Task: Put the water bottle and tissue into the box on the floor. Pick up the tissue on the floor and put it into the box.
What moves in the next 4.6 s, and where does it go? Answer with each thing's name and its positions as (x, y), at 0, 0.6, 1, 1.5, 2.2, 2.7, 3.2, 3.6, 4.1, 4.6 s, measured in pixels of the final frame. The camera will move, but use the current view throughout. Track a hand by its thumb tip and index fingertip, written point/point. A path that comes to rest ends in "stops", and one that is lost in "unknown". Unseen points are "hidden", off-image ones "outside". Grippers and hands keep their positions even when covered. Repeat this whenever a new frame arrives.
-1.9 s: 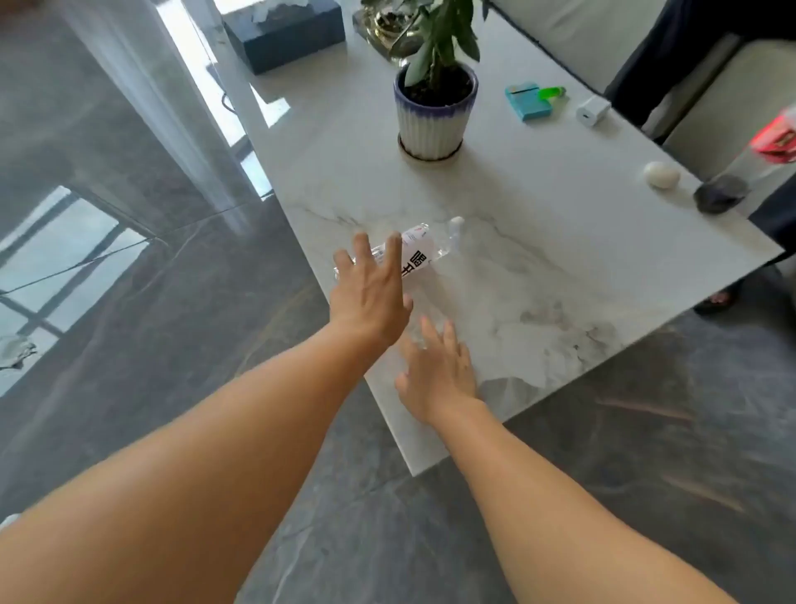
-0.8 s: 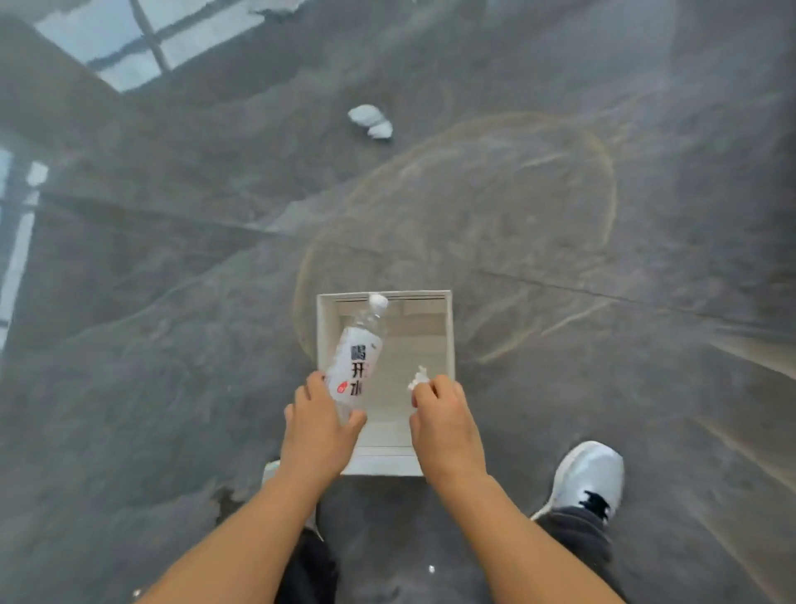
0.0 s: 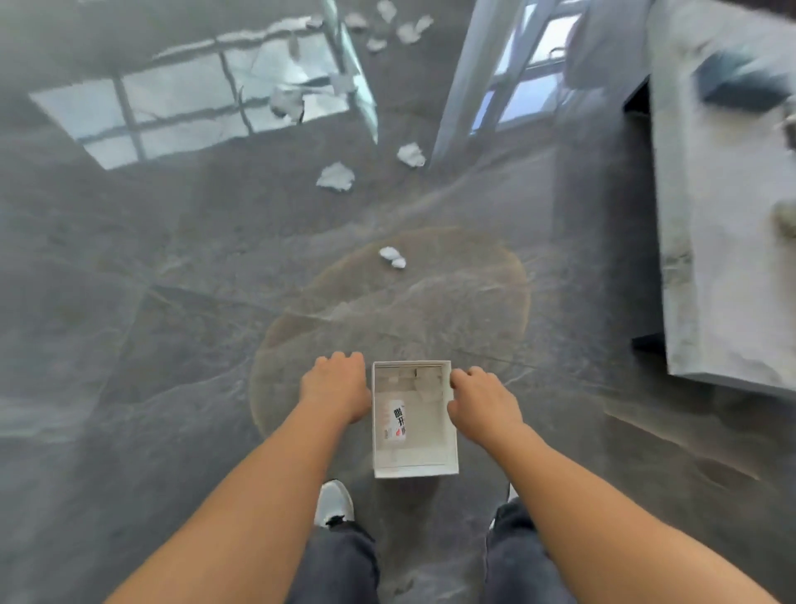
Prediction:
twisted white tissue: (393, 258) (393, 258) (393, 258) (393, 258) (393, 258) (419, 237) hidden hidden hidden (407, 433)
crumpled white tissue: (336, 177) (336, 177) (336, 177) (336, 177) (336, 177) (336, 179) (352, 193) (377, 220) (406, 347) hidden
left hand: (362, 381)/(354, 365) (207, 511)/(216, 444) (174, 305)/(188, 284) (253, 98)/(255, 108) (343, 177)/(347, 173) (330, 186)/(334, 185) (347, 195)/(347, 197) (367, 218)/(370, 219) (397, 348)/(397, 350) (400, 375)/(413, 383)
right hand: (457, 397)/(457, 389) (446, 532)/(443, 483) (360, 351)/(365, 340) (344, 143)/(353, 158) (386, 214)/(393, 211) (388, 235)/(392, 233) (383, 239)/(381, 239) (383, 256)/(383, 254) (400, 387)/(400, 381) (399, 442)/(415, 437)

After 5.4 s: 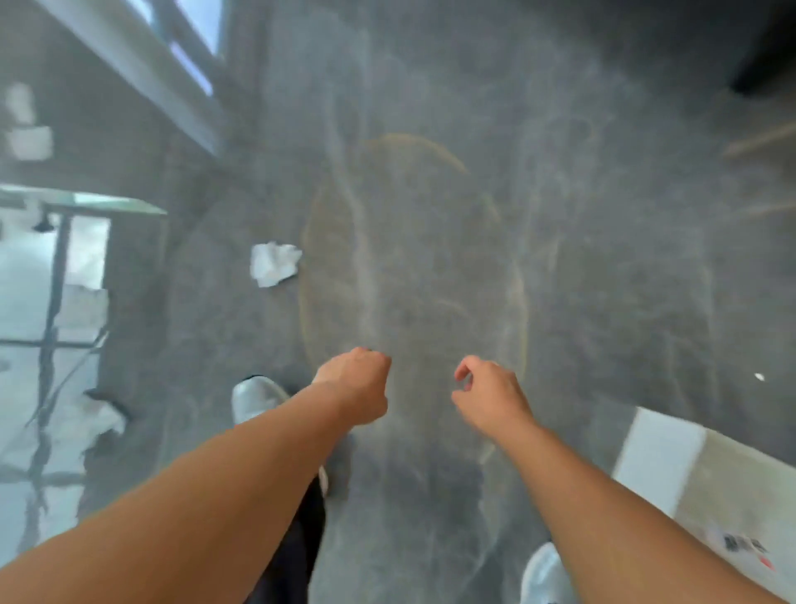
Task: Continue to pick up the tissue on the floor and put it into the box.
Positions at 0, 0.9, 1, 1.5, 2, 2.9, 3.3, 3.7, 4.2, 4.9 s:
crumpled white tissue: (275, 263) (275, 263) (268, 262) (243, 272) (410, 295) outside hidden hidden hidden hidden
crumpled white tissue: (82, 311) (82, 311) (82, 311) (147, 292) (354, 316) (774, 530) hidden hidden hidden hidden
left hand: (371, 391)/(379, 380) (113, 316)/(88, 289) (123, 321)/(95, 293) (138, 311)/(142, 309) (343, 330)/(352, 333) (761, 549)/(768, 546) (714, 536)/(712, 512) (606, 473)/(598, 469) (244, 506)/(249, 495) outside
right hand: (458, 394)/(455, 382) (255, 284)/(242, 260) (262, 288)/(249, 269) (238, 271)/(239, 270) (412, 300)/(408, 293) outside (772, 580)/(766, 526) (686, 500)/(681, 496) (347, 489)/(343, 481) outside

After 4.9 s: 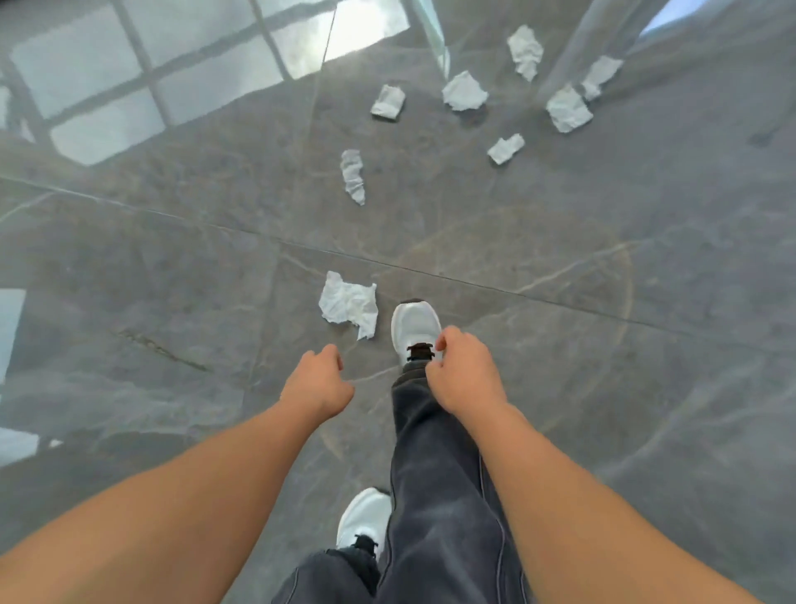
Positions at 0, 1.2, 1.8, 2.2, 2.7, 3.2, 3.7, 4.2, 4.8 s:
large crumpled white tissue: (348, 304) (369, 263) (365, 317) (465, 518) outside outside hidden hidden hidden
narrow twisted white tissue: (353, 176) (388, 227) (431, 348) (477, 579) outside outside hidden hidden hidden
left hand: (346, 382)/(338, 367) (353, 259)/(351, 255) (384, 279)/(389, 284) (461, 524)/(461, 522) outside outside outside outside (409, 252)/(428, 226)
right hand: (438, 359)/(437, 348) (396, 224)/(391, 226) (435, 354)/(431, 349) (479, 582)/(472, 571) outside outside outside outside (581, 339)/(596, 313)

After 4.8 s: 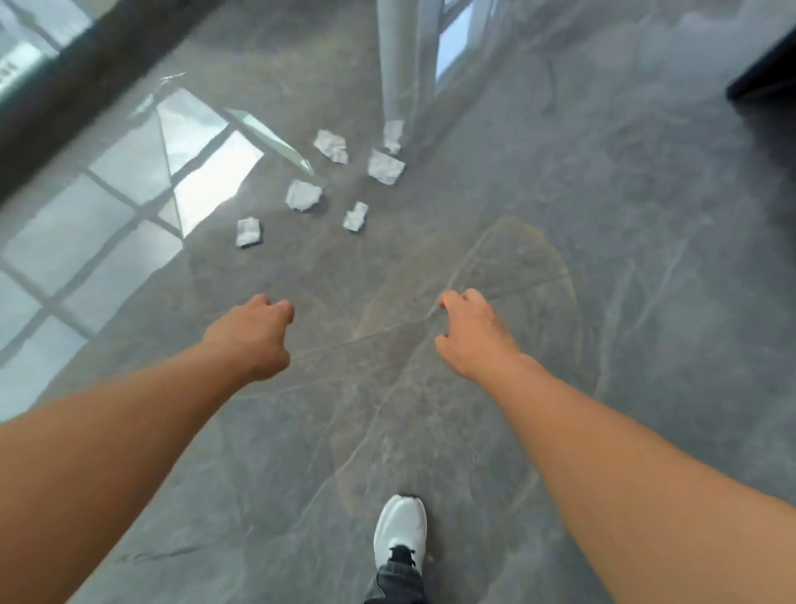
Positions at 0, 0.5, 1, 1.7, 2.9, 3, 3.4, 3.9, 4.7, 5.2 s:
folded square white tissue: (249, 232) (249, 232) (249, 232) (257, 243) outside outside outside outside hidden hidden
round crumpled white tissue: (303, 194) (303, 194) (303, 194) (317, 223) outside outside outside outside hidden hidden
left hand: (279, 345)/(288, 316) (295, 286)/(299, 273) (271, 230)/(273, 215) (245, 237)/(252, 237) outside outside outside outside outside (674, 536)/(668, 519)
right hand: (441, 334)/(444, 308) (389, 232)/(385, 222) (334, 208)/(335, 200) (300, 230)/(296, 227) outside outside outside outside outside (785, 596)/(775, 580)

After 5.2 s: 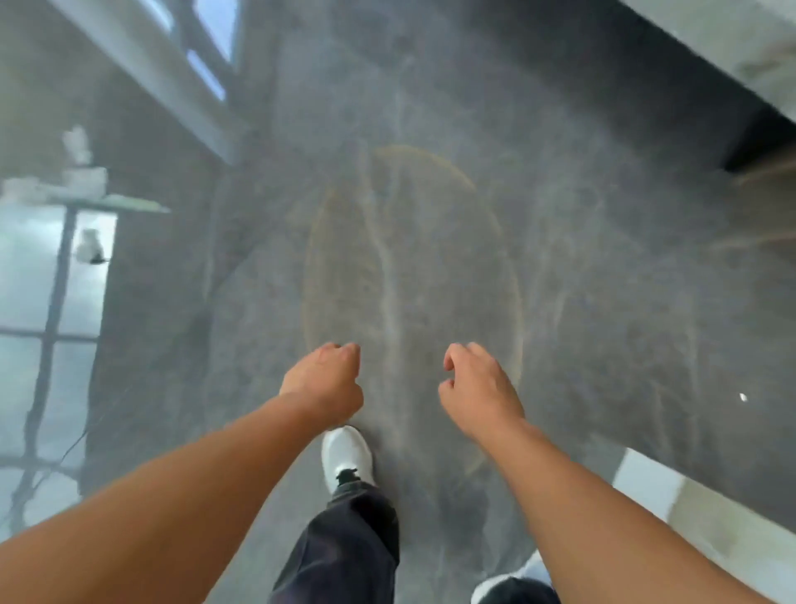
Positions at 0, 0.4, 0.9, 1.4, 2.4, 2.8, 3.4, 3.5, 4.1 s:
small white tissue scrap: (88, 245) (88, 245) (88, 245) (88, 245) (96, 240) hidden hidden hidden (427, 481)
wrinkled square white tissue: (86, 182) (86, 182) (86, 182) (86, 182) (87, 185) (111, 184) (193, 272) (222, 296) (525, 469)
left hand: (348, 382)/(354, 368) (64, 331)/(74, 323) (55, 278)/(69, 274) (19, 237)/(27, 227) (93, 250)/(98, 246) (78, 241)/(79, 234) (137, 318)/(150, 305) (163, 340)/(177, 327) (413, 474)/(425, 471)
right hand: (455, 375)/(449, 367) (204, 247)/(201, 241) (99, 184)/(98, 183) (39, 170)/(42, 164) (105, 196)/(96, 195) (120, 194)/(121, 197) (200, 299)/(200, 293) (221, 323)/(228, 317) (514, 496)/(510, 480)

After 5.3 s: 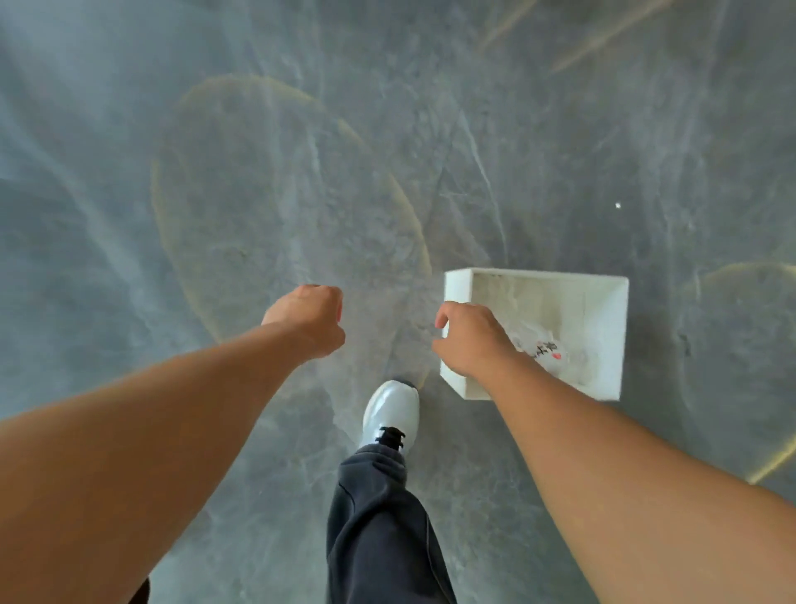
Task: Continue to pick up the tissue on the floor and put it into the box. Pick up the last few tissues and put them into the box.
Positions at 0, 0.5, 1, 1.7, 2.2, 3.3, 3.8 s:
oblong crumpled white tissue: outside outside outside outside outside hidden (439, 387)
left hand: (328, 324)/(337, 314) outside outside outside outside outside (425, 398)/(441, 386)
right hand: (441, 338)/(437, 327) outside outside outside outside outside (495, 417)/(488, 398)

